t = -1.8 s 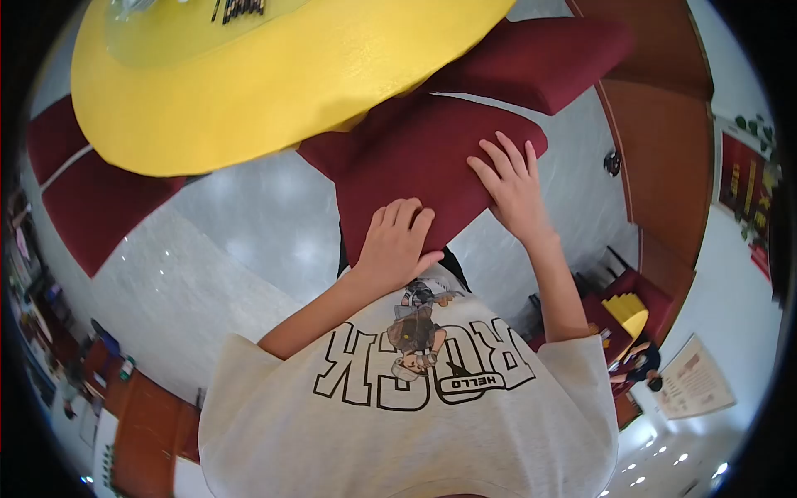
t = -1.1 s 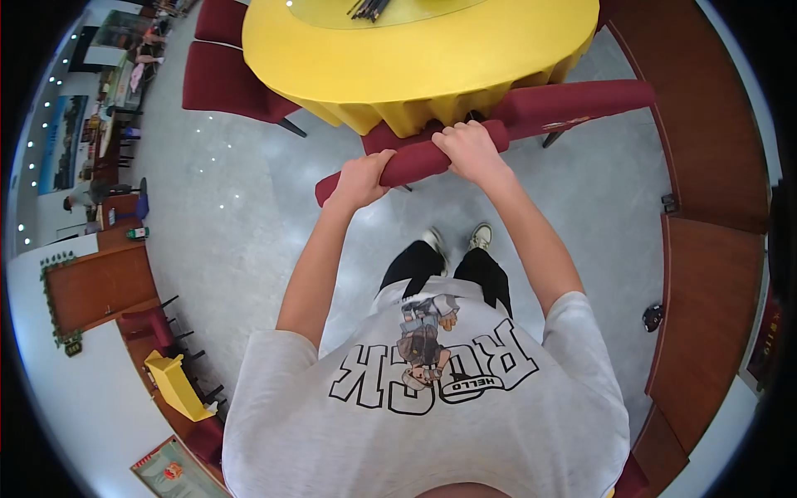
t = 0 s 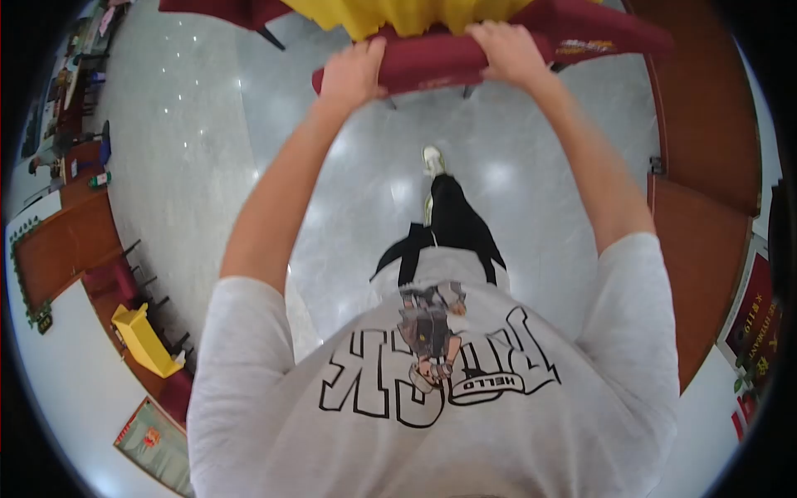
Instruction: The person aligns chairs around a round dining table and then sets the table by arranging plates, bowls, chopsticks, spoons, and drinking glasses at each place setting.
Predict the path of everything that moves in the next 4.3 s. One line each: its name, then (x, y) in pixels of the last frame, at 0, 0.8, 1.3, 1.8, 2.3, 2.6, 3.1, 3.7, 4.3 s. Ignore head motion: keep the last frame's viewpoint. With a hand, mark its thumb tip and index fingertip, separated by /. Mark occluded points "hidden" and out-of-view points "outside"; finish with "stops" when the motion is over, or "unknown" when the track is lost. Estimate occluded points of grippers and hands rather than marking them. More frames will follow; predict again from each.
dark red upholstered chair: (430, 65) (424, 70) (429, 94) (431, 87) (449, 86) (442, 68) stops
dark red upholstered chair: (585, 34) (585, 34) (585, 34) (585, 34) (585, 34) (585, 34) (591, 27) (574, 25) (573, 52)
left hand: (381, 84)/(381, 47) (377, 65)/(373, 49) (373, 112)/(379, 83) (423, 119)/(412, 74) (527, 54)/(503, 60) (520, 55)/(499, 63) (581, 17)/outside (583, 19)/outside (593, 53)/(592, 35)
right hand: (486, 64)/(470, 32) (482, 55)/(475, 30) (492, 88)/(480, 73) (489, 96)/(475, 62) (591, 187)/(608, 161) (602, 181)/(614, 160) (663, 55)/(674, 24) (644, 37)/(642, 20) (655, 72)/(652, 56)

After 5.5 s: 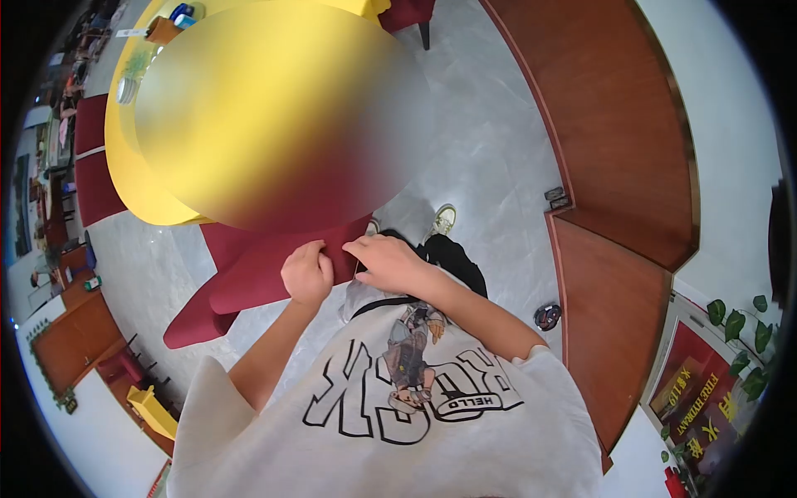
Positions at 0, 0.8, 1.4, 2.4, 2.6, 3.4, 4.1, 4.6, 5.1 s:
dark red upholstered chair: (280, 259) (298, 229) stops
left hand: (321, 253)/(322, 244) (312, 258)/(310, 245) (311, 252)/(304, 243) (454, 52)/(448, 44) (448, 55)/(445, 48) (401, 55)/(404, 51) (399, 67)/(401, 64) (404, 61)/(405, 58) (399, 60)/(401, 58)
right hand: (363, 275)/(350, 248) (436, 121)/(434, 114) (550, 153)/(545, 151) (574, 63)/(569, 61) (577, 59)/(574, 60) (533, 7)/(520, 17) (524, 2)/(520, 15) (538, 10)/(521, 5) outside/(509, 7)

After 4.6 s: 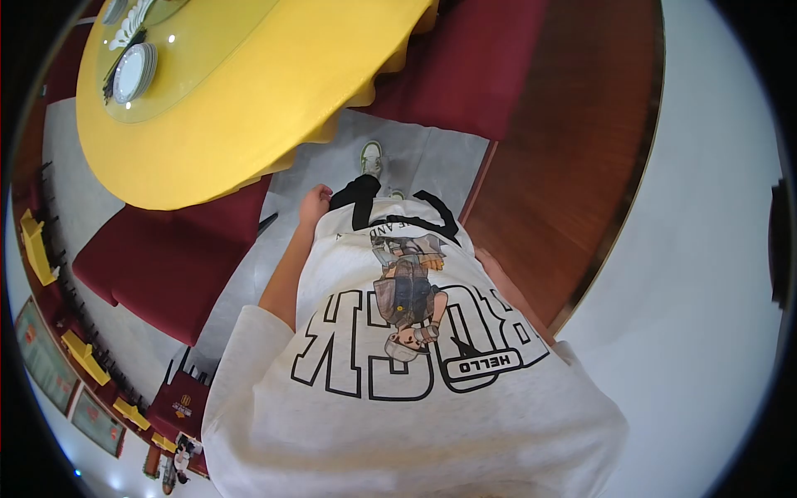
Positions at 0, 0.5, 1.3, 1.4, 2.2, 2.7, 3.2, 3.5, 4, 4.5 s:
dark red upholstered chair: (467, 72) (467, 72) (467, 72) (467, 72) (497, 50) (503, 47) (487, 54) (489, 52) (496, 64) (526, 52)
left hand: (322, 199)/(329, 192) (319, 195)/(325, 189) (389, 120)/(395, 112) (417, 107)/(421, 93) (509, 107)/(495, 59) (504, 104)/(494, 64) (506, 112)/(486, 78) (511, 103)/(492, 65) (522, 115)/(505, 79) (565, 34)/(553, 3)
right hand: (465, 269)/(464, 244) (454, 252)/(450, 237) (522, 211)/(522, 198) (525, 167)/(529, 147) (557, 99)/(557, 95) (562, 21)/outside (520, 5)/outside (522, 7)/(516, 4) (542, 23)/(537, 21) (567, 18)/(553, 3)

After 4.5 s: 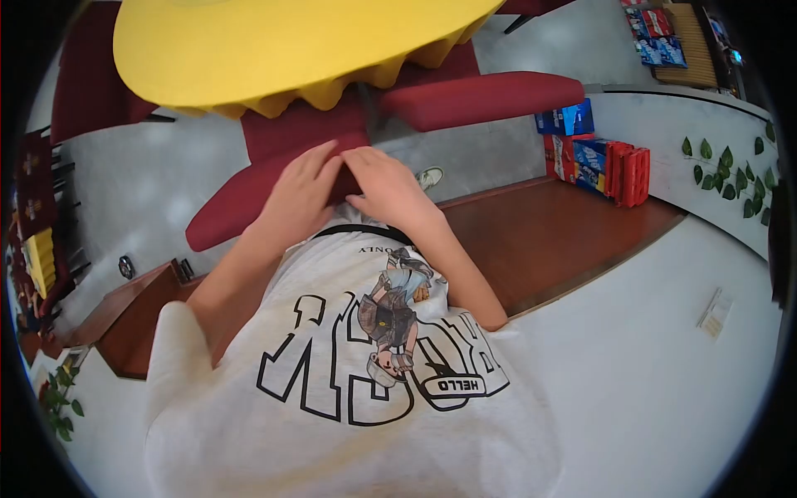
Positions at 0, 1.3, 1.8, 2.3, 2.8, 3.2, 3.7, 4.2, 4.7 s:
dark red upholstered chair: (479, 97) (468, 95) (464, 101) (459, 109) (466, 126) (465, 128) (458, 129) (460, 128) (464, 126)
left hand: (328, 198)/(342, 157) (489, 118)/(503, 80) (486, 118)/(494, 82) (487, 129)/(493, 104) (513, 126)/(501, 113) (488, 110)/(482, 110) (478, 117)/(478, 113) (482, 117)/(484, 114) (482, 114)/(482, 108)
right hand: (358, 187)/(351, 158) (554, 96)/(552, 79) (556, 101)/(545, 80) (557, 113)/(549, 100) (560, 137)/(550, 109) (558, 140)/(551, 110) (557, 139)/(548, 111) (556, 141)/(548, 112) (568, 139)/(552, 107)

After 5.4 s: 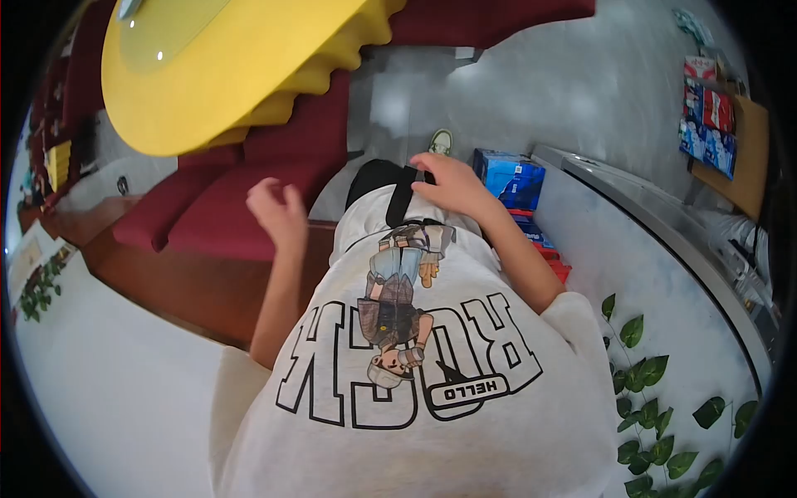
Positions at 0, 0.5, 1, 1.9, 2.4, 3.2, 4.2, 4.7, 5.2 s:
dark red upholstered chair: (486, 20) (486, 20) outside outside outside outside outside outside outside
left hand: (285, 189)/(275, 182) (544, 37)/(537, 37) outside outside outside outside outside outside outside
right hand: (415, 186)/(416, 164) (540, 93)/(539, 86) (597, 13)/(597, 0) (652, 8)/(652, 8) outside outside unknown

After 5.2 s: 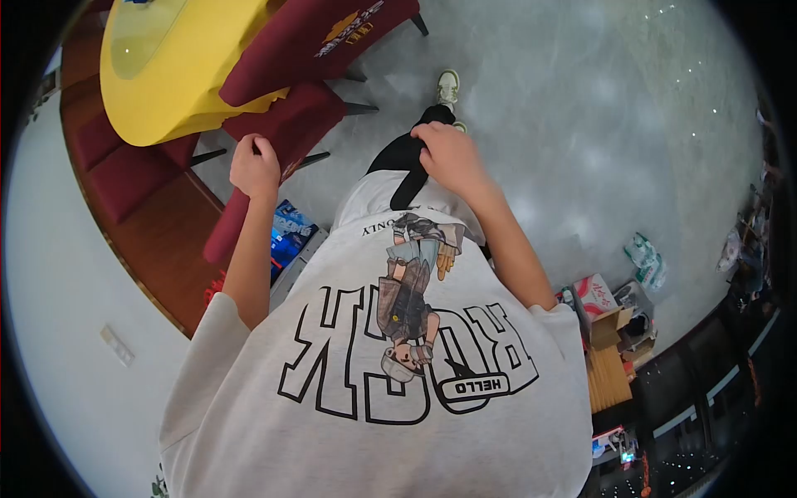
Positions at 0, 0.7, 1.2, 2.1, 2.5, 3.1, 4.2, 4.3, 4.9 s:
dark red upholstered chair: (324, 44) (324, 44) (333, 16) (363, 41) (349, 45) outside outside stops
left hand: (258, 138)/(257, 139) (251, 146)/(247, 135) (256, 79)/(230, 56) (281, 106)/(269, 76) (391, 18)/outside outside outside outside outside
right hand: (424, 153)/(417, 138) outside outside outside outside outside unknown

